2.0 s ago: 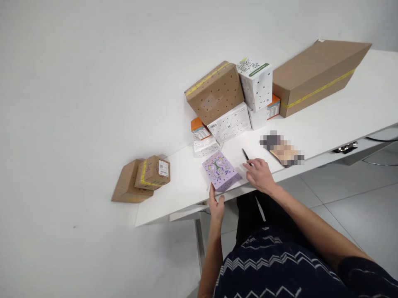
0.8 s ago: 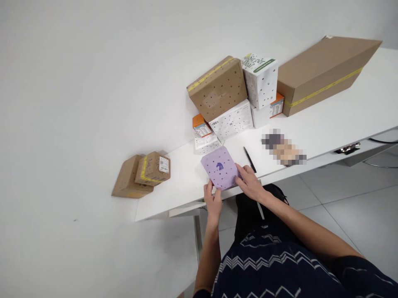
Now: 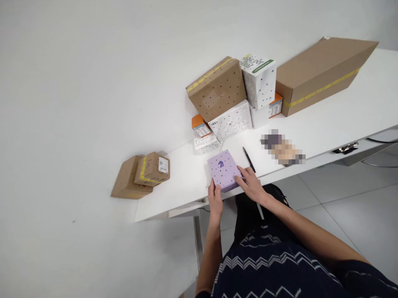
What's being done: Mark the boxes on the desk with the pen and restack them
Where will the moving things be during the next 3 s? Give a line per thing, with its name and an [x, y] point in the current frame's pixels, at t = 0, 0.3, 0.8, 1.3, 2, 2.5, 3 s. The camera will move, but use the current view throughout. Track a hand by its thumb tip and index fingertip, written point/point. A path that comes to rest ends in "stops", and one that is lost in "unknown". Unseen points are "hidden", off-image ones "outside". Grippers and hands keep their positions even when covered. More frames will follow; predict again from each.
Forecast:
purple dotted box: [225, 171] [223, 169] [222, 168] [226, 167] [226, 164] stops
black pen: [249, 160] [249, 160] [247, 156] [253, 162] [248, 156] [245, 152] [242, 152]
left hand: [217, 185]/[214, 177] [213, 183]/[210, 177] [224, 184]/[213, 175] [236, 181]/[230, 173] [238, 171]/[238, 166] stops
right hand: [237, 176]/[235, 166] [238, 179]/[235, 171] [245, 163]/[244, 153] [253, 160]/[247, 159] [237, 155]/[236, 152] [235, 154]/[234, 156] [233, 154]/[232, 157]

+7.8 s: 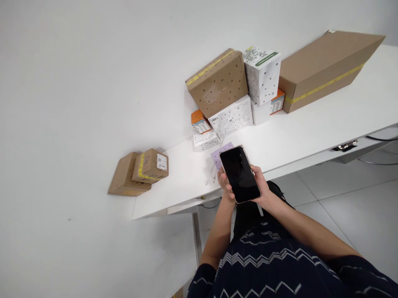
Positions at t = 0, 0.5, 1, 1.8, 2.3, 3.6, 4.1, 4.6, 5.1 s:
purple dotted box: [220, 154] [220, 154] [226, 161] [170, 156] stops
smartphone with picture case: [239, 174] [243, 173] [271, 158] [307, 139] stops
small orange and teal box: [200, 122] [200, 122] [200, 122] [200, 122] [199, 116] [227, 167] [229, 168] [227, 166] [226, 166]

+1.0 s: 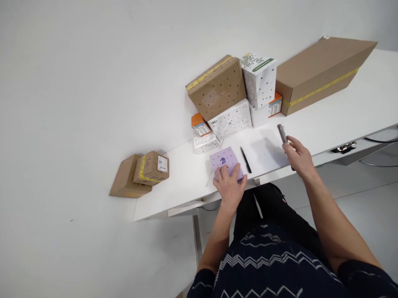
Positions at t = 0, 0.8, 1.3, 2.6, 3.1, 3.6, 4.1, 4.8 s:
purple dotted box: [225, 163] [171, 158] stops
smartphone with picture case: [269, 160] [305, 141] stops
small orange and teal box: [200, 125] [200, 125] [199, 119] [226, 169] stops
left hand: [245, 176]/[238, 165] [181, 159]/[175, 153] [207, 124]/[198, 117] [231, 177]/[217, 171] [221, 173]/[211, 165] [218, 170]/[219, 167] [228, 179]/[210, 167] [217, 172]/[212, 169]

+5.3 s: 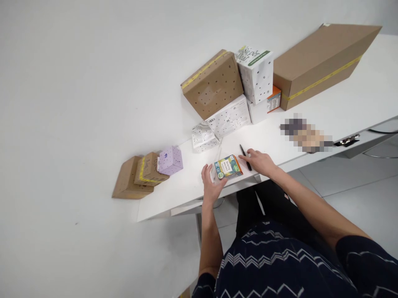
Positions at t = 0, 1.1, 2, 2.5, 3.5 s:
black pen: [246, 157] [245, 154] [231, 151] [230, 152] [246, 147]
left hand: [223, 178]/[213, 167] [234, 176]/[229, 168] [234, 173]/[232, 165] stops
right hand: [251, 160]/[242, 156] [252, 153]/[250, 151] [225, 156]/[226, 158] [225, 157]/[225, 159] [245, 147]/[240, 141]

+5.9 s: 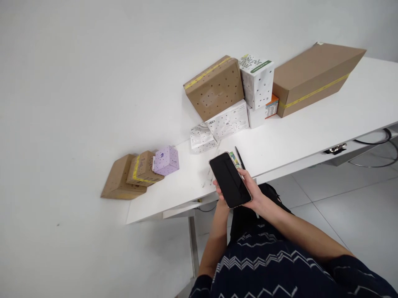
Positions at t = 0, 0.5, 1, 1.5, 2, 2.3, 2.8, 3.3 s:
smartphone with picture case: [230, 180] [232, 180] [243, 174] [280, 141] [283, 143] [285, 146] stops
small orange and teal box: [233, 158] [233, 158] [220, 163] [189, 168] [181, 163] [153, 158] [156, 159] [156, 159]
small white avocado Super Meal box: [203, 138] [203, 138] [203, 138] [203, 138] [203, 138] [203, 138] [204, 135] [211, 159]
right hand: [235, 170]/[219, 175] [237, 170]/[221, 174] [248, 164]/[229, 167] [278, 150]/[284, 141] [271, 147]/[276, 141] [255, 153]/[253, 151] [258, 152]/[255, 152] [259, 152]/[256, 153]

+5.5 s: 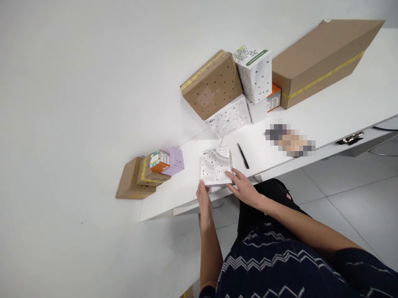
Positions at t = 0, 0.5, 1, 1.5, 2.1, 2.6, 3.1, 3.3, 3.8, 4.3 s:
black pen: [243, 156] [243, 156] [242, 152] [253, 149] [245, 163] [244, 165] [261, 157] [271, 149] [272, 151] [258, 143]
small white avocado Super Meal box: [215, 167] [210, 167] [217, 166] [224, 167] [226, 166] [224, 164] [229, 162] [235, 163] [241, 166] [242, 165]
left hand: [201, 180]/[207, 177] [197, 181]/[194, 178] [230, 180]/[231, 175] [247, 185]/[247, 176] [213, 181]/[219, 183] [210, 178]/[206, 175] [234, 183]/[230, 176] [242, 184]/[243, 178] [261, 185]/[269, 180] [262, 183]/[269, 180]
right hand: [228, 184]/[224, 172] [227, 186]/[222, 176] [241, 162]/[240, 153] [256, 155]/[254, 146] [240, 169]/[241, 167] [239, 171]/[240, 169] [260, 159]/[255, 150] [275, 150]/[260, 147] [259, 149]/[255, 150] [247, 145]/[247, 148]

